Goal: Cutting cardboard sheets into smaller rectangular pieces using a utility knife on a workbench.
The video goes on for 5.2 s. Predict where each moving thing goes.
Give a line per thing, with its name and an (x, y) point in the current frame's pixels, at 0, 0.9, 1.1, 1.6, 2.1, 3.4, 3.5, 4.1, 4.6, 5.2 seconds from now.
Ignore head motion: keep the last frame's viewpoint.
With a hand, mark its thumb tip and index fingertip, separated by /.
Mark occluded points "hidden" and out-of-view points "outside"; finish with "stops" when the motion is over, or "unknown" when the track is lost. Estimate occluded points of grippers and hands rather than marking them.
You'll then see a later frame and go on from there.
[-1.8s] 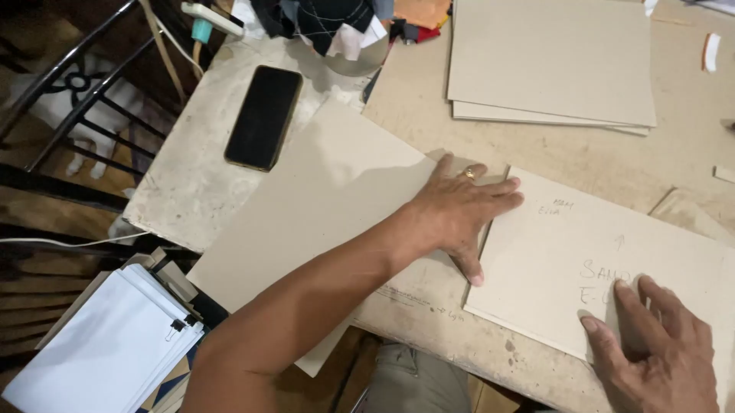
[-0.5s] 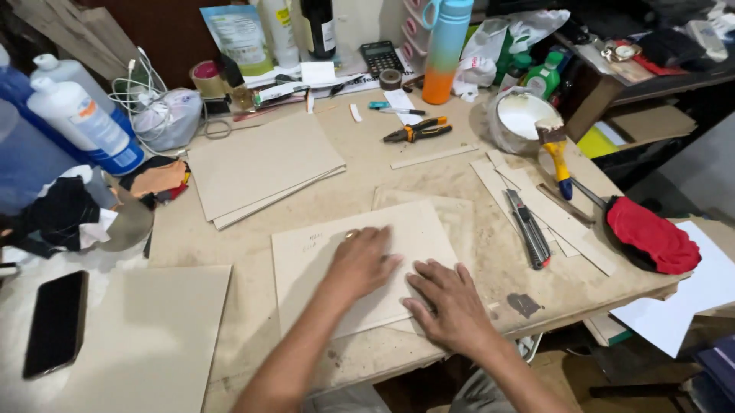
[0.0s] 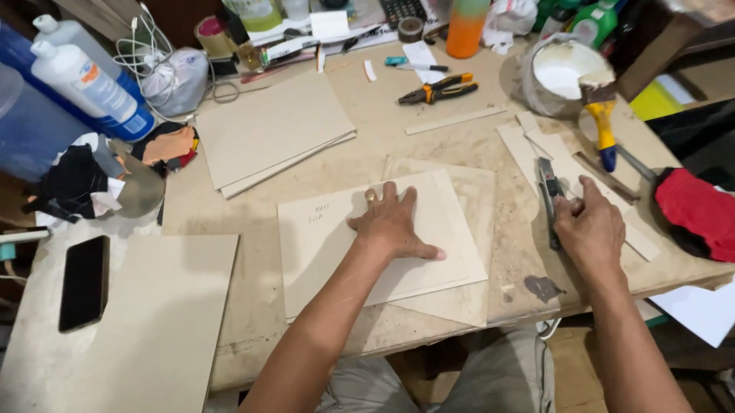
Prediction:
black and silver utility knife: (550, 200) (451, 195) (442, 193) (432, 190) (460, 254) (474, 227) (467, 225) (452, 222) (467, 264) (480, 296)
right hand: (562, 200)/(582, 177) (458, 212)/(456, 181) (451, 204)/(448, 184) (446, 205)/(442, 184) (480, 276)/(468, 246) (477, 251)/(478, 221) (472, 249)/(473, 218) (459, 245)/(458, 215) (479, 300)/(471, 263) (491, 352)/(483, 300)

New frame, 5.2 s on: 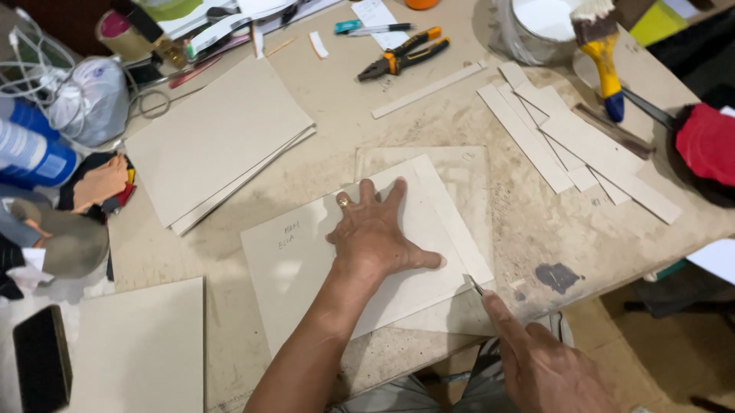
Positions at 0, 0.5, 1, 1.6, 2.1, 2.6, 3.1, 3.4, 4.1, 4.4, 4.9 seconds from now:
black and silver utility knife: (486, 298) (502, 318) (436, 181) (422, 183) (457, 249) (473, 273) (497, 317) (510, 296) (459, 249) (457, 247) (467, 267)
left hand: (444, 267)/(402, 185) (446, 268)/(403, 180) (442, 268)/(402, 181) (423, 269)/(397, 181) (437, 266)/(398, 179) (441, 266)/(396, 175) stops
right hand: (505, 349)/(489, 295) (523, 355)/(511, 307) (443, 196)/(437, 163) (430, 188)/(420, 170) (469, 272)/(454, 234) (490, 310)/(473, 265) (513, 357)/(499, 310) (517, 327)/(511, 284) (468, 274)/(461, 232) (466, 269)/(456, 233) (483, 300)/(463, 252)

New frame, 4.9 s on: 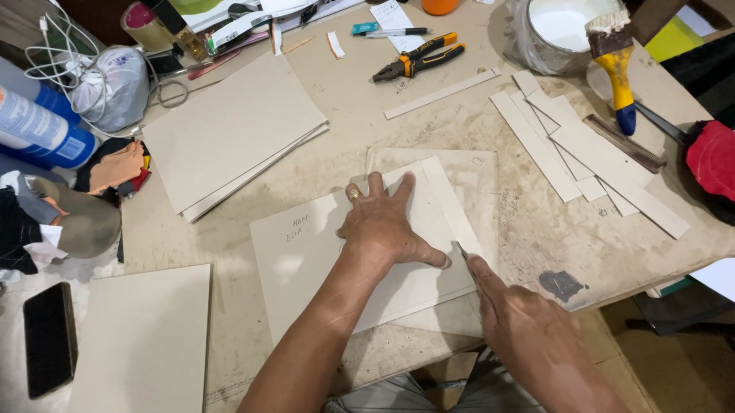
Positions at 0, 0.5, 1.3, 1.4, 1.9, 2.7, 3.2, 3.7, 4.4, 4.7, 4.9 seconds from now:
black and silver utility knife: (472, 270) (495, 319) (463, 251) (463, 250) (469, 266) (503, 329) (470, 244) (464, 253) (514, 325) (523, 263) (482, 228)
right hand: (486, 303)/(468, 255) (513, 372)/(499, 316) (470, 276)/(464, 235) (470, 277)/(462, 234) (492, 311)/(467, 253) (518, 370)/(507, 311) (475, 268)/(469, 229) (479, 278)/(463, 234) (523, 355)/(513, 300) (529, 288)/(524, 248) (487, 247)/(482, 210)

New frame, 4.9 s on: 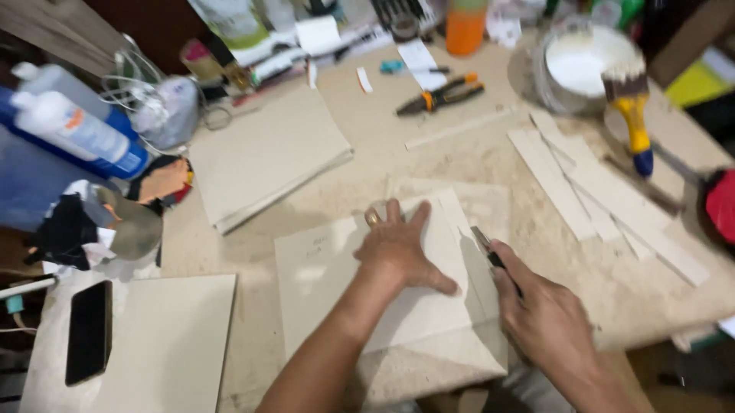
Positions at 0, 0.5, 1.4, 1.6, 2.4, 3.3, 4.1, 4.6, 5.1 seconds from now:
black and silver utility knife: (494, 258) (447, 210) (485, 303) (498, 306) (516, 202) (444, 212) (486, 309) (501, 342) (594, 360)
narrow cardboard strip: (473, 239) (473, 239) (473, 239) (472, 243) (610, 197) stops
left hand: (458, 296)/(426, 201) (446, 296)/(423, 206) (456, 293)/(424, 203) (454, 293)/(426, 205) (456, 297)/(425, 206) (433, 288)/(421, 205) (457, 292)/(426, 200) (463, 292)/(429, 198) (465, 290)/(430, 197)
right hand: (498, 277)/(495, 240) (455, 223)/(450, 201) (492, 339)/(488, 290) (505, 333)/(500, 289) (517, 212)/(518, 184) (457, 224)/(449, 202) (502, 353)/(490, 301) (528, 402)/(510, 341) (597, 372)/(588, 350)

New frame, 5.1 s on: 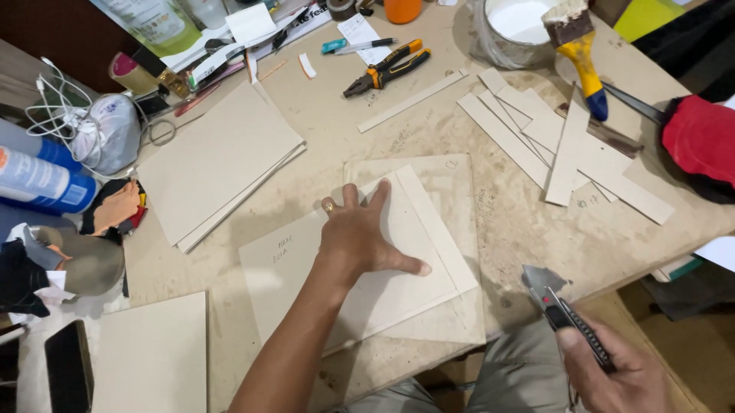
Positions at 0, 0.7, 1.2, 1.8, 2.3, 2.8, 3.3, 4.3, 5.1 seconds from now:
black and silver utility knife: (563, 319) (419, 196) (401, 194) (439, 272) (496, 336) (410, 198) (399, 198) (498, 328) (406, 200)
left hand: (425, 272)/(382, 180) (415, 278)/(376, 185) (400, 280)/(377, 189) (414, 278)/(375, 184) (414, 278)/(379, 185) (413, 285)/(378, 192) (403, 280)/(377, 190) (415, 280)/(379, 186) (412, 285)/(376, 192)
right hand: (566, 331)/(557, 309) (428, 212)/(421, 182) (414, 217)/(410, 181) (454, 305)/(442, 258) (519, 373)/(500, 312) (419, 210)/(410, 182) (407, 211)/(403, 186) (519, 366)/(507, 303) (416, 213)/(408, 189)

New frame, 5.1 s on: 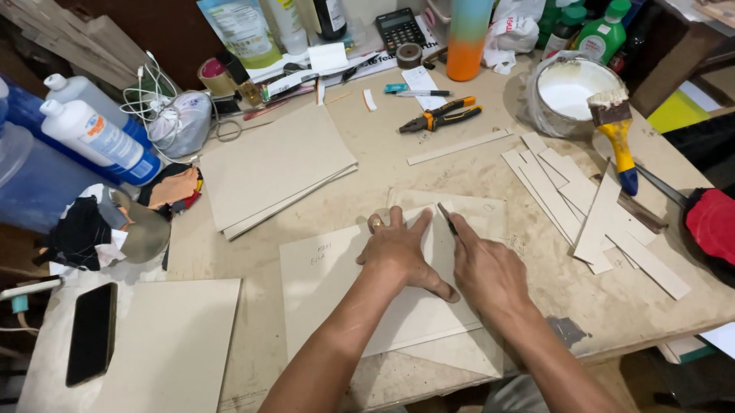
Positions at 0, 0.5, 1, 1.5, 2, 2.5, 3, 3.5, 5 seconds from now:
black and silver utility knife: (452, 228) (446, 226) (478, 307) (499, 355) (493, 266) (453, 229) (445, 225) (479, 308) (552, 262)
left hand: (453, 304)/(426, 217) (437, 296)/(427, 215) (451, 299)/(427, 211) (457, 300)/(430, 211) (460, 301)/(431, 210) (460, 303)/(428, 215) (444, 302)/(427, 215) (453, 301)/(425, 212) (454, 302)/(419, 239)
right hand: (462, 242)/(454, 220) (455, 236)/(448, 215) (487, 328)/(481, 292) (521, 407)/(504, 351) (493, 280)/(497, 256) (461, 241)/(457, 225) (449, 236)/(445, 226) (484, 336)/(483, 299) (553, 274)/(556, 246)

